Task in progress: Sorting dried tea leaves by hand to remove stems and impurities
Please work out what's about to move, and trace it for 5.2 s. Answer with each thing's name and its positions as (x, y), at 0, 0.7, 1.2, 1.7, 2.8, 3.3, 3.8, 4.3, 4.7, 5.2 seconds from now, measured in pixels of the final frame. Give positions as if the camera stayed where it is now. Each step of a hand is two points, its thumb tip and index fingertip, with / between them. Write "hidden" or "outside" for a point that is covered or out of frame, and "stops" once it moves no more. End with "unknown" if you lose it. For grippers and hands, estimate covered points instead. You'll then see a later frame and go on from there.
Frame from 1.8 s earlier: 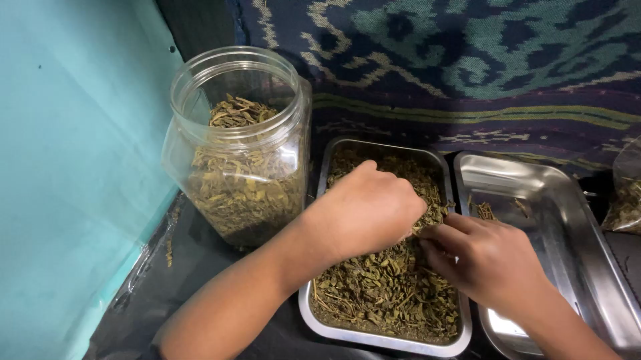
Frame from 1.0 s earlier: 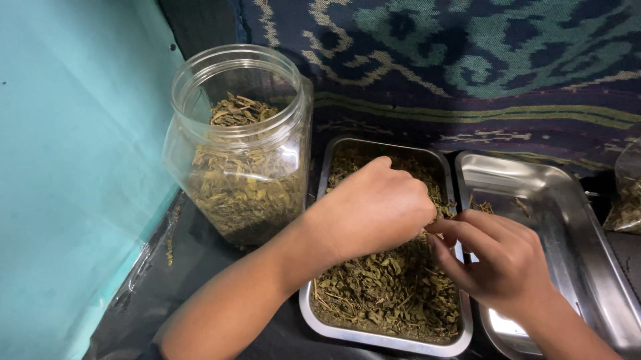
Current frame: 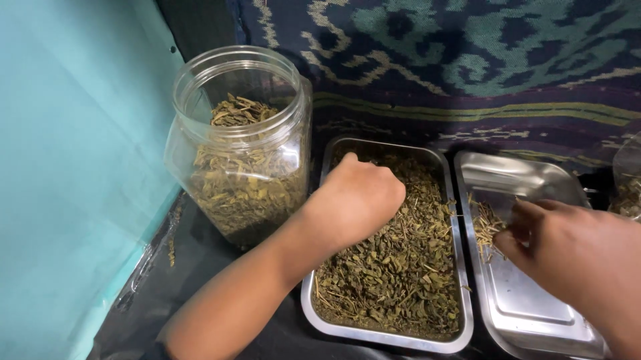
left hand: (372, 199)/(376, 215) (382, 199)/(381, 214) (402, 189)/(401, 204) (400, 93)/(396, 100) (357, 179)/(360, 180) (385, 173)/(385, 186) (374, 177)/(382, 195) (386, 189)/(386, 204) (391, 200)/(390, 211) (417, 116)/(399, 134)
right hand: (501, 231)/(532, 241) (430, 256)/(444, 244) (418, 259)/(436, 252) stops

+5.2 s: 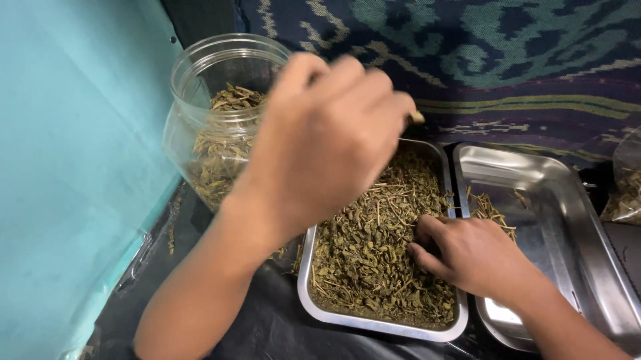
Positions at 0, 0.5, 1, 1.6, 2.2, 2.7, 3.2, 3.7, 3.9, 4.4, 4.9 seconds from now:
thin tea stem: hidden hidden hidden hidden (453, 208) (443, 198) (445, 202) (527, 185) (553, 179) hidden hidden
left hand: (408, 103)/(391, 122) (280, 51)/(274, 44) (412, 157)/(412, 163) (401, 175)/(401, 180) (452, 202)/(441, 194) (436, 206)/(418, 193) (446, 215)/(424, 196) (365, 187)/(371, 202) (368, 182)/(370, 196) (366, 186)/(369, 202) (380, 195)/(381, 209)
right hand: (412, 251)/(429, 242) (412, 250)/(429, 242) (412, 250)/(422, 241) (412, 241)/(431, 240) (444, 217)/(451, 222) (442, 215)/(455, 229) (441, 222)/(446, 226) (485, 216)/(506, 224) (545, 193)/(560, 218) (430, 267)/(445, 261) (412, 272)/(434, 269)

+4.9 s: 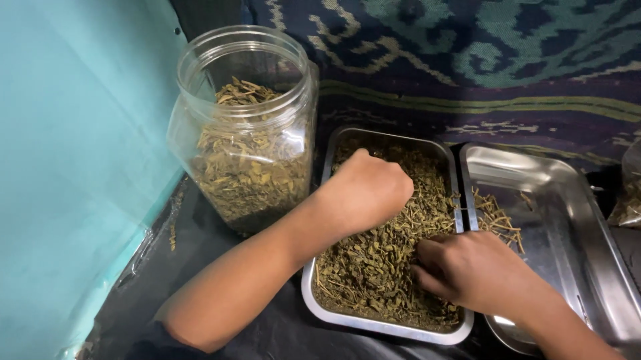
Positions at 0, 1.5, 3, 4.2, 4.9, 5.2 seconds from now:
left hand: (386, 194)/(386, 208) (412, 197)/(409, 209) (368, 185)/(373, 203) (428, 220)/(413, 219) (416, 201)/(406, 189) (341, 47)/(336, 69)
right hand: (417, 273)/(439, 270) (441, 235)/(459, 247) (538, 219)/(544, 242) (434, 237)/(458, 250) (419, 245)/(427, 229) (412, 246)/(417, 238)

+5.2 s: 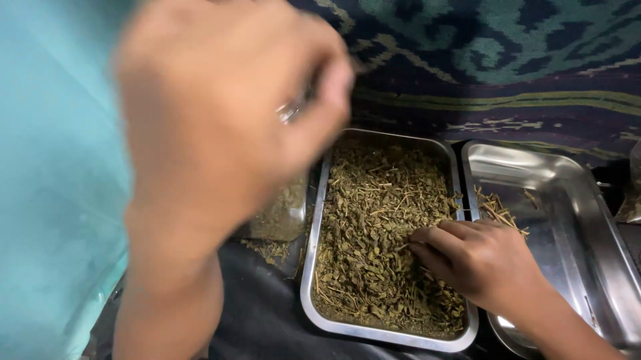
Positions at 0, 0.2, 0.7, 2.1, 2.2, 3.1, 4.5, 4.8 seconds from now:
left hand: (330, 52)/(325, 76) (236, 31)/(223, 68) (326, 74)/(316, 59) (377, 207)/(379, 226) (376, 209)/(377, 227) (399, 236)/(393, 259) (259, 30)/(243, 64) (355, 58)/(332, 62)
right hand: (413, 250)/(418, 242) (415, 248)/(424, 243) (450, 235)/(465, 244) (400, 267)/(405, 256) (396, 272)/(402, 252) (418, 259)/(442, 264) (401, 258)/(409, 252) (402, 258)/(408, 250)

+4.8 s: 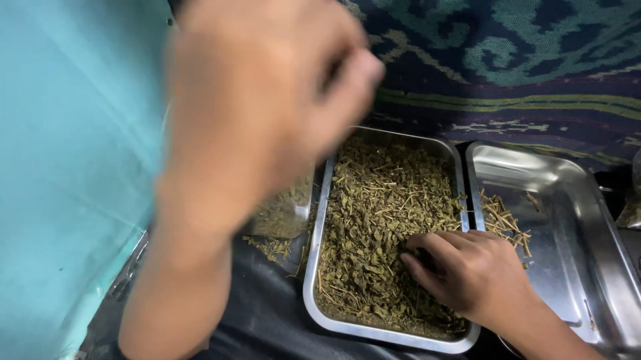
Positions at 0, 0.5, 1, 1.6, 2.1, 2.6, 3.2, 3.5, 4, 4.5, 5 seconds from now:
left hand: (371, 52)/(347, 56) (381, 184)/(384, 204) (393, 202)/(392, 217) (417, 220)/(410, 236) (374, 190)/(378, 205) (361, 190)/(370, 204) (373, 191)/(377, 206) (375, 182)/(379, 210) (372, 174)/(375, 194) (355, 179)/(363, 199) (388, 148)/(390, 179)
right hand: (405, 257)/(411, 250) (404, 259)/(412, 251) (407, 256)/(416, 245) (425, 247)/(442, 249) (505, 243)/(506, 271) (423, 283)/(453, 274) (404, 281)/(429, 280) (403, 280)/(428, 278) stops

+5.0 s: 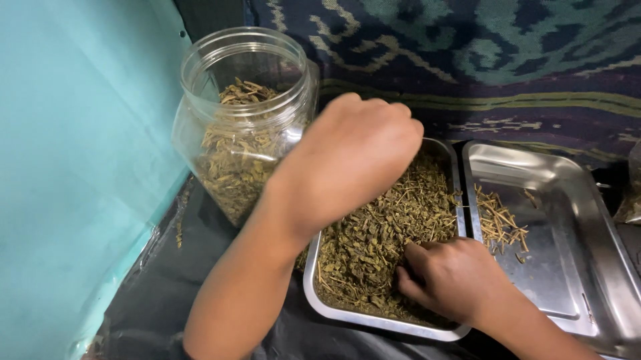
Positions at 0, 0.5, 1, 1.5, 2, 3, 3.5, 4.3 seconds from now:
dried tea leaf: hidden (339, 79) (283, 74) hidden hidden hidden hidden hidden
left hand: (379, 142)/(382, 171) (335, 71)/(330, 71) (271, 52)/(281, 66) (397, 159)/(379, 155) (368, 154)/(376, 171) (373, 170)/(380, 184) (403, 148)/(393, 154) (318, 67)/(310, 45)

